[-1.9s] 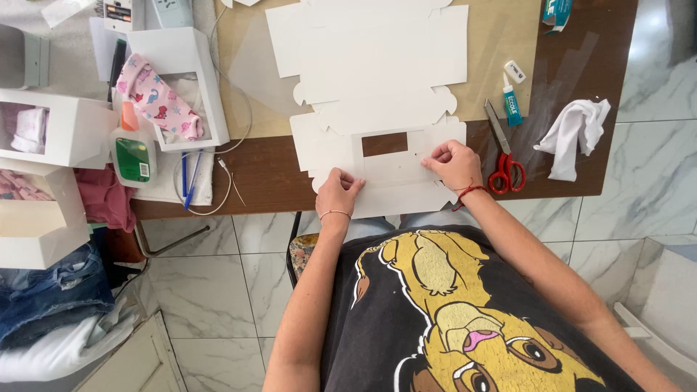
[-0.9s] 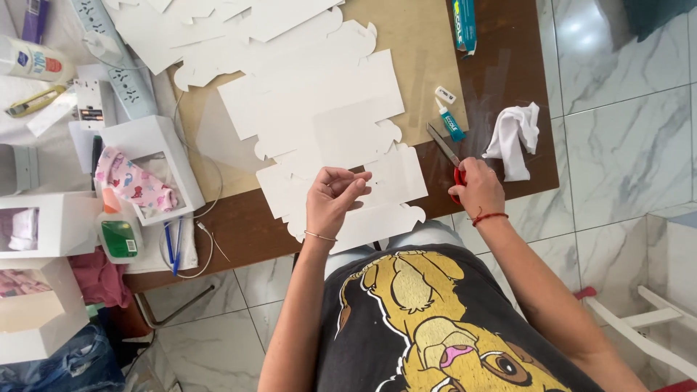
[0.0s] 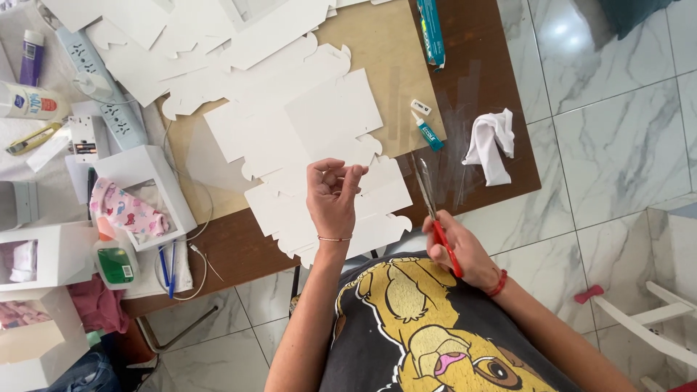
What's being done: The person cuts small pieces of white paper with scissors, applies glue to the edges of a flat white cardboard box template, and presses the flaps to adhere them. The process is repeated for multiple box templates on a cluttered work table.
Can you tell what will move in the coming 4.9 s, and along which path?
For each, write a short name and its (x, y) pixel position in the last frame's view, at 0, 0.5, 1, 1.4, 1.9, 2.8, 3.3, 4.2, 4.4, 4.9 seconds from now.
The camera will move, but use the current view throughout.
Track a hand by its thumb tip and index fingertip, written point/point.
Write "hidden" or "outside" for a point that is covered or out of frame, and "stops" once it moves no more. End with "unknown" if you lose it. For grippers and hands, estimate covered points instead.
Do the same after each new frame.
red-handled scissors: (435, 218) (426, 206) (429, 206) (439, 199) (443, 198) (437, 194) (437, 181) stops
clear plastic sheet: (325, 126) (338, 123) (342, 125) (387, 140) (409, 172) (401, 176) (369, 166) (382, 191) (388, 191) (389, 199)
left hand: (358, 166)/(340, 164) (372, 167)/(354, 165) (376, 166)/(361, 168) (399, 180)/(384, 178) (409, 200)/(397, 196) (399, 205)/(387, 202) (363, 198)/(363, 192) (380, 218)/(384, 212) (384, 218)/(388, 212) (392, 227)/(394, 220)
right hand: (428, 247)/(421, 229) (415, 233)/(416, 217) (412, 232)/(421, 223) (416, 218)/(425, 214) (422, 213)/(430, 212) (424, 207)/(431, 207) (438, 198)/(440, 179) (485, 152)/(454, 148) (409, 204)/(406, 190) (469, 153)/(458, 154)

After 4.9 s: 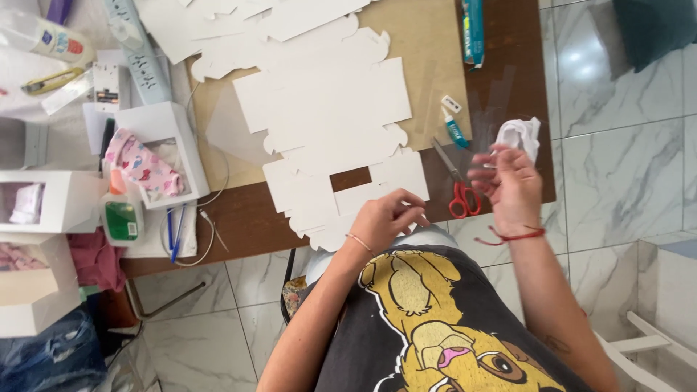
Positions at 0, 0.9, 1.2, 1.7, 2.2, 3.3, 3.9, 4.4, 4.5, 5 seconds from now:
clear plastic sheet: (423, 185) (360, 189) (356, 190) (356, 190) (357, 191) (359, 188) (270, 202) (294, 200) (298, 200) (283, 202)
small teal glue tube: (454, 130) (454, 130) (454, 130) (454, 130) (454, 130) (454, 130) (456, 123) (401, 165) stops
left hand: (422, 213)/(424, 206) (331, 207)/(326, 206) (330, 207)/(321, 208) (330, 208)/(319, 208) (330, 208)/(320, 209) (342, 202)/(328, 201) (291, 220)/(282, 208) (284, 211)/(289, 214) stops
right hand: (508, 149)/(496, 150) (390, 178)/(393, 174) (388, 178)/(391, 174) (388, 178)/(393, 174) (387, 178)/(393, 175) (387, 177)/(395, 174) (452, 137)/(463, 128) (401, 166)/(401, 163) (398, 165)/(395, 162) (385, 167)/(387, 164)

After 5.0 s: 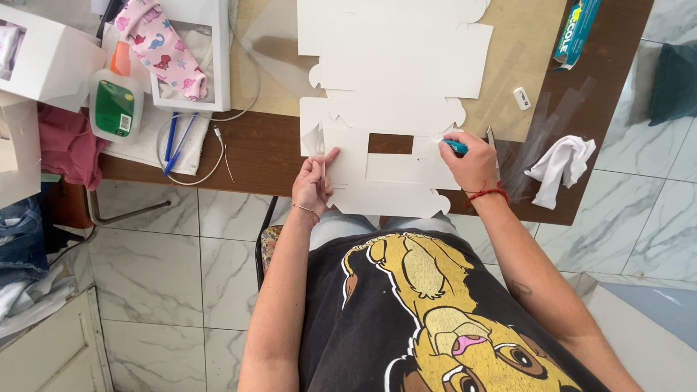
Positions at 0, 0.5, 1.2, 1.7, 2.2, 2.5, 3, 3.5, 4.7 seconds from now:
small teal glue tube: (454, 146) (452, 151) (448, 166) (445, 189) (444, 189) (396, 188) (381, 187) (418, 190) (375, 144)
right hand: (441, 143)/(444, 140) (441, 146)/(441, 145) (438, 165)/(437, 161) (434, 187)/(432, 183) (433, 186)/(431, 182) (383, 186)/(381, 183) (374, 187)/(371, 184) (406, 190)/(403, 186) (364, 146)/(363, 143)

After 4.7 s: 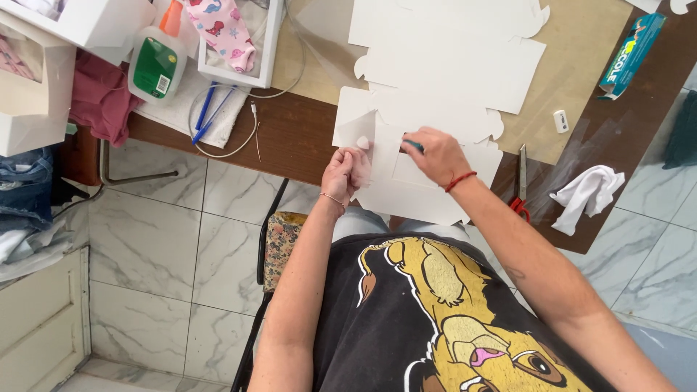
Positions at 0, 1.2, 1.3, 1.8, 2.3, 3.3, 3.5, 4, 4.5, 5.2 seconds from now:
clear plastic sheet: (356, 139) (356, 138) (356, 138) (355, 137) (408, 156) (429, 158) stops
small teal glue tube: (413, 145) (442, 136) (451, 137) (490, 152) (553, 158) (534, 168) stops
left hand: (349, 150)/(352, 154) (349, 148)/(351, 152) (349, 149)/(352, 152) (350, 150)/(355, 152) (367, 153)/(374, 155) (403, 156)/(386, 146) (401, 154)/(385, 147) (402, 154)/(386, 147) (402, 155)/(386, 148) (403, 150)/(401, 146)
right hand: (402, 145)/(401, 141) (427, 132)/(428, 131) (436, 133)/(436, 133) (476, 145)/(476, 143) (553, 158)/(562, 152) (471, 157)/(479, 149) (467, 156)/(479, 148) (461, 158)/(478, 156) (461, 158)/(479, 157) (459, 158)/(473, 158)

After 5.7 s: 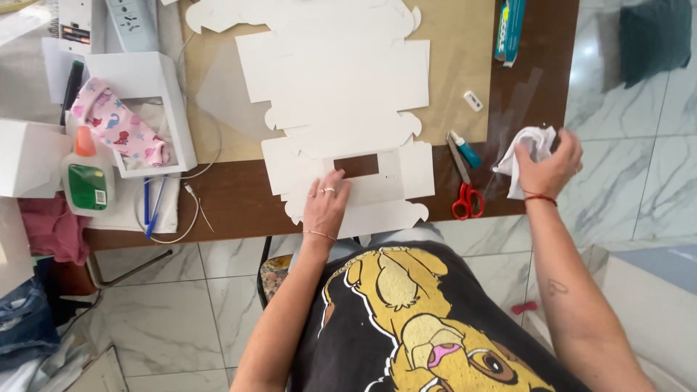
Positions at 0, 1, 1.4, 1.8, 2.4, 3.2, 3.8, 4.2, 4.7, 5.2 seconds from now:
white cloth: (527, 156) (342, 158) (330, 159) (397, 159) (397, 193) (351, 206) (336, 204) (325, 162) (325, 160) (481, 184)
left hand: (331, 203)/(348, 184) (337, 197)/(348, 181) (338, 197)/(347, 184) (331, 195)/(348, 178) (333, 190)/(344, 178) (312, 187)/(323, 163) (302, 185)/(296, 164) (316, 196)/(298, 187) (317, 196)/(298, 187) (302, 198)/(284, 188)
right hand: (522, 147)/(559, 132) (345, 161)/(342, 159) (331, 161)/(326, 158) (394, 162)/(392, 153) (395, 192)/(390, 192) (345, 210)/(343, 208) (338, 206)/(334, 205) (327, 160)/(323, 158) (330, 157)/(325, 158) (477, 170)/(480, 161)

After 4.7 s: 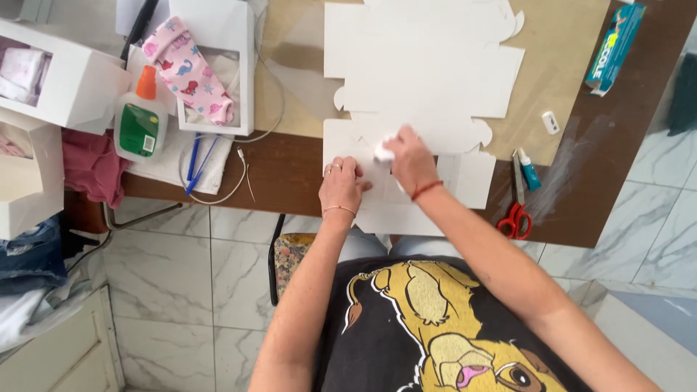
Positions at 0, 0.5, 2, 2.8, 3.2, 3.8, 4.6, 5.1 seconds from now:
clear plastic sheet: (419, 179) (419, 179) (457, 129) hidden hidden hidden hidden hidden
white cloth: (386, 151) (543, 208) (602, 208) stops
white cardboard box template: (417, 101) (417, 101) (463, 32) outside hidden hidden hidden hidden
white cardboard box template: hidden hidden (409, 103) (409, 103) (409, 95) (428, 105) stops
left hand: (371, 187)/(356, 174) (359, 186)/(344, 173) (369, 128)/(360, 124) outside (348, 171)/(325, 161) (337, 174)/(338, 170) (327, 183)/(319, 171) (336, 187)/(331, 177)
right hand: (394, 150)/(388, 150) (546, 194)/(552, 185) (566, 191)/(583, 173) (526, 187)/(527, 175) (486, 166)/(489, 159) (505, 189)/(506, 183) (543, 184)/(551, 180) (540, 175)/(551, 167)

